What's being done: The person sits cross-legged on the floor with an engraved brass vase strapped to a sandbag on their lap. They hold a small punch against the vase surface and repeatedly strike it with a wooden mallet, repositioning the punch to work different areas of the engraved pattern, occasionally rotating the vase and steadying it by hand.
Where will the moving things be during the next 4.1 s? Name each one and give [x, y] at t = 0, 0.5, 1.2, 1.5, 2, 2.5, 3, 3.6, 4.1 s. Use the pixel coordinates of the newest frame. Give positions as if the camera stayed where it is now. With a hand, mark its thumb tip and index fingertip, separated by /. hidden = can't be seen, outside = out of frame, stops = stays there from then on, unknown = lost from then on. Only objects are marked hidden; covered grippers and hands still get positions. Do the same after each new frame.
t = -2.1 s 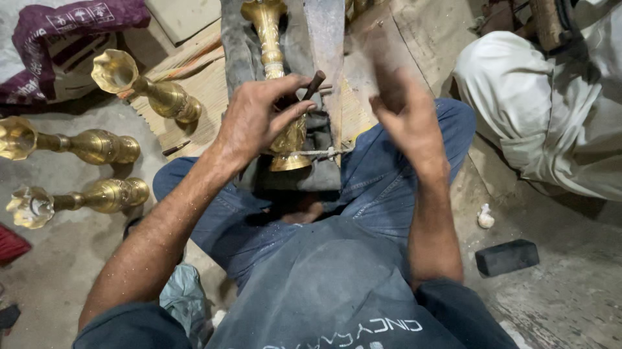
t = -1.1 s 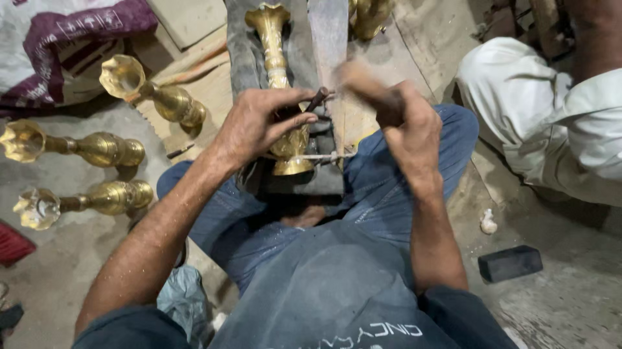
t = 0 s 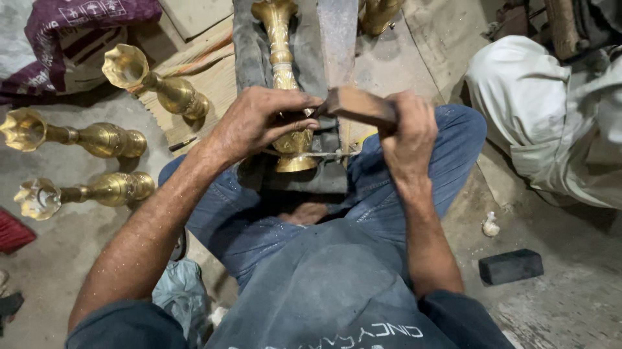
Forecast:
wooden mallet stick: [377, 110] [384, 109] [371, 120] [398, 104] [418, 101] [375, 86] [307, 111] [310, 116] [343, 103]
small metal punch: [317, 111] [315, 115] [307, 124] [311, 123] [310, 123] [230, 88] [241, 133] [256, 148] [301, 108]
engraved brass vase: [286, 82] [286, 82] [286, 82] [286, 82] [286, 82] [286, 82] [281, 102] [280, 100] [284, 90]
left hand: [314, 130]/[323, 104] [308, 132]/[318, 106] [303, 137]/[313, 116] [303, 136]/[312, 114] [296, 139]/[309, 118] [241, 99]/[244, 83] [255, 141]/[251, 133] [258, 155]/[256, 143] [308, 128]/[301, 103]
right hand: [386, 115]/[389, 104] [388, 107]/[397, 101] [382, 118]/[379, 107] [394, 99]/[397, 99] [385, 102]/[397, 97] [351, 106]/[379, 70] [294, 141]/[314, 110] [303, 145]/[321, 129] [331, 126]/[346, 108]

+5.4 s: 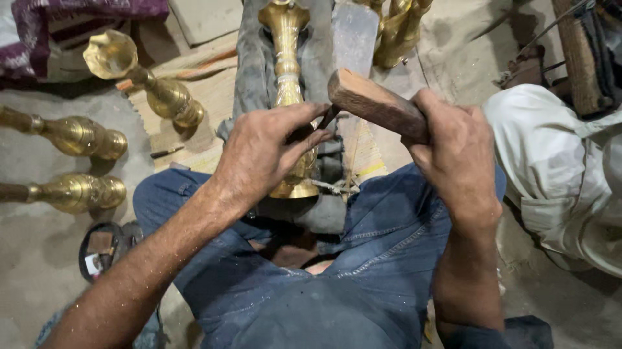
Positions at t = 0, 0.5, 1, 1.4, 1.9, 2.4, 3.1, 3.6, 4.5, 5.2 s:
wooden mallet stick: [391, 110] [395, 109] [429, 101] [399, 112] [444, 92] [379, 127] [463, 129] [429, 139] [359, 135] [312, 136]
small metal punch: [327, 119] [329, 123] [323, 127] [322, 128] [318, 132] [313, 137] [306, 143] [310, 143] [267, 147] [250, 141]
left hand: [329, 139]/[326, 110] [325, 148]/[330, 120] [321, 147]/[325, 117] [317, 150]/[320, 121] [311, 153]/[314, 125] [306, 158]/[312, 127] [296, 162]/[306, 134] [298, 163]/[312, 138] [266, 165]/[275, 145] [250, 147]/[243, 134]
right hand: [401, 127]/[418, 100] [392, 125]/[408, 108] [395, 121]/[408, 113] [391, 122]/[409, 108] [394, 127]/[410, 116] [385, 137]/[395, 126] [391, 120]/[409, 124] [388, 118]/[397, 121] [346, 144]/[363, 125] [299, 165]/[317, 138]

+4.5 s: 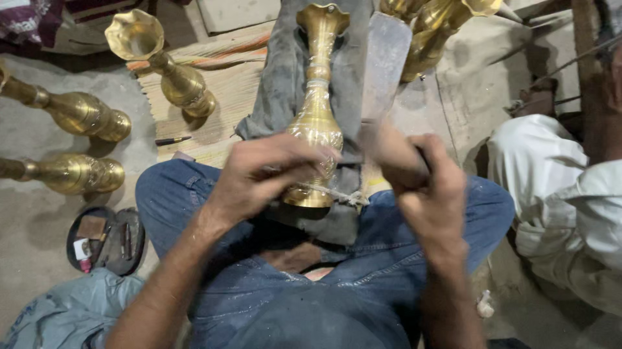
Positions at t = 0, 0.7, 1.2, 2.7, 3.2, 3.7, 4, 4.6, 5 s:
wooden mallet stick: [400, 155] [345, 148] [439, 36] [447, 91] [464, 71] [455, 76] [424, 98] [433, 96] [484, 78]
small metal punch: [316, 161] [287, 148] [351, 94] [385, 102] [383, 103] [383, 110] [374, 117] stops
left hand: [312, 179]/[325, 160] [288, 154]/[281, 141] [353, 124]/[354, 92] [379, 127]/[382, 94] [374, 129]/[376, 100] [375, 134]/[380, 101] [369, 136]/[377, 105] [365, 142]/[376, 111] [362, 146]/[373, 118]
right hand: [385, 163]/[406, 146] [331, 177]/[349, 150] [411, 85]/[441, 62] [440, 100]/[459, 83] [432, 103]/[447, 95] [430, 109]/[446, 88] [434, 107]/[441, 88] [432, 105]/[449, 91] [423, 93]/[439, 96]

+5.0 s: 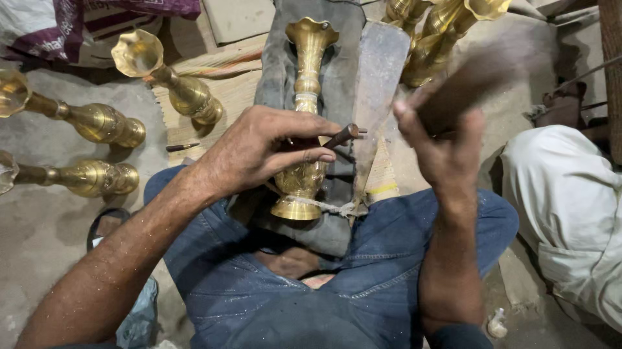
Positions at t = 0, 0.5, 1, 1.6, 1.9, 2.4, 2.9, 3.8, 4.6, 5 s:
wooden mallet stick: [457, 92] [397, 124] [407, 127] [398, 129] [408, 125] [465, 113] [449, 126] [369, 69] [341, 49] [406, 57]
small metal punch: [339, 138] [328, 147] [327, 144] [320, 147] [323, 147] [314, 149] [303, 155] [270, 126] [278, 120] [289, 125]
left hand: [325, 162]/[337, 135] [322, 164]/[334, 137] [317, 165]/[332, 137] [309, 165]/[323, 140] [307, 166]/[323, 140] [296, 165]/[312, 142] [287, 171]/[302, 145] [287, 145]/[274, 115] [293, 140]/[278, 125] [302, 145]/[288, 116]
right hand: [395, 108]/[412, 111] [404, 119]/[417, 107] [413, 133]/[425, 109] [407, 125]/[419, 114] [390, 124]/[409, 109] [399, 133]/[412, 121] [381, 128]/[396, 118] [382, 93]/[385, 56] [367, 52]/[362, 28] [390, 50]/[394, 36]

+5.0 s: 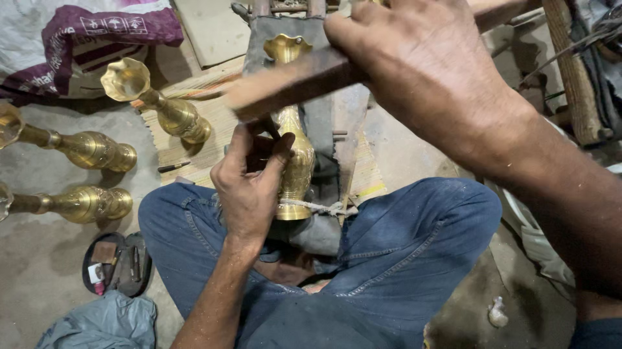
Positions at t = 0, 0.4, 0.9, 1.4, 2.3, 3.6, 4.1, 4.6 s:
wooden mallet stick: [364, 58] [381, 62] [359, 86] [379, 91] [376, 91] [397, 96] [425, 116] [437, 123]
small metal punch: [270, 129] [274, 133] [278, 139] [281, 148] [288, 140] [302, 143] [292, 173] [298, 176]
left hand: [284, 147]/[269, 121] [288, 146]/[274, 131] [293, 150]/[279, 139] [298, 152]/[281, 146] [304, 150]/[285, 137] [315, 154]/[301, 134] [313, 164]/[297, 143] [324, 162]/[306, 148]
right hand: [351, 54]/[352, 41] [366, 62]/[365, 45] [363, 89]/[373, 65] [372, 89]/[370, 63] [390, 96]/[395, 75] [398, 109]/[405, 79] [414, 111]/[418, 97] [422, 128]/[425, 104]

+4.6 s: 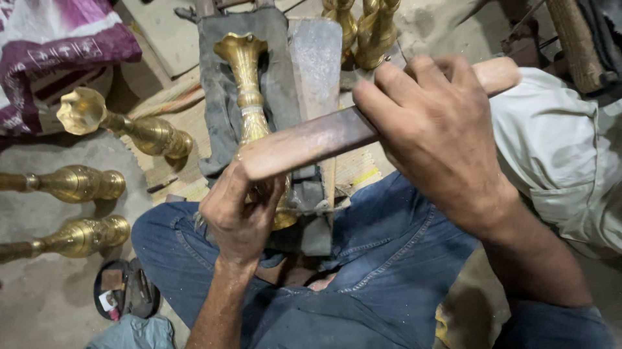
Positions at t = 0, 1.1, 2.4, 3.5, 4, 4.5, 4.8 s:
wooden mallet stick: [379, 118] [309, 319] [309, 319] [191, 131] [182, 124] [178, 142] [250, 129]
small metal punch: [257, 191] [189, 221] [177, 208] [192, 190] [196, 187] [199, 185] [211, 189]
left hand: [284, 171]/[259, 161] [202, 223]/[191, 215] [188, 214]/[175, 199] [211, 202]/[195, 181] [214, 198]/[199, 181] [222, 194]/[202, 182] [226, 194]/[208, 184]
right hand: [378, 119]/[369, 94] [330, 231]/[329, 198] [277, 246]/[284, 210] [226, 115]/[206, 80] [225, 108]/[204, 85] [232, 126]/[209, 97] [261, 116]/[237, 96]

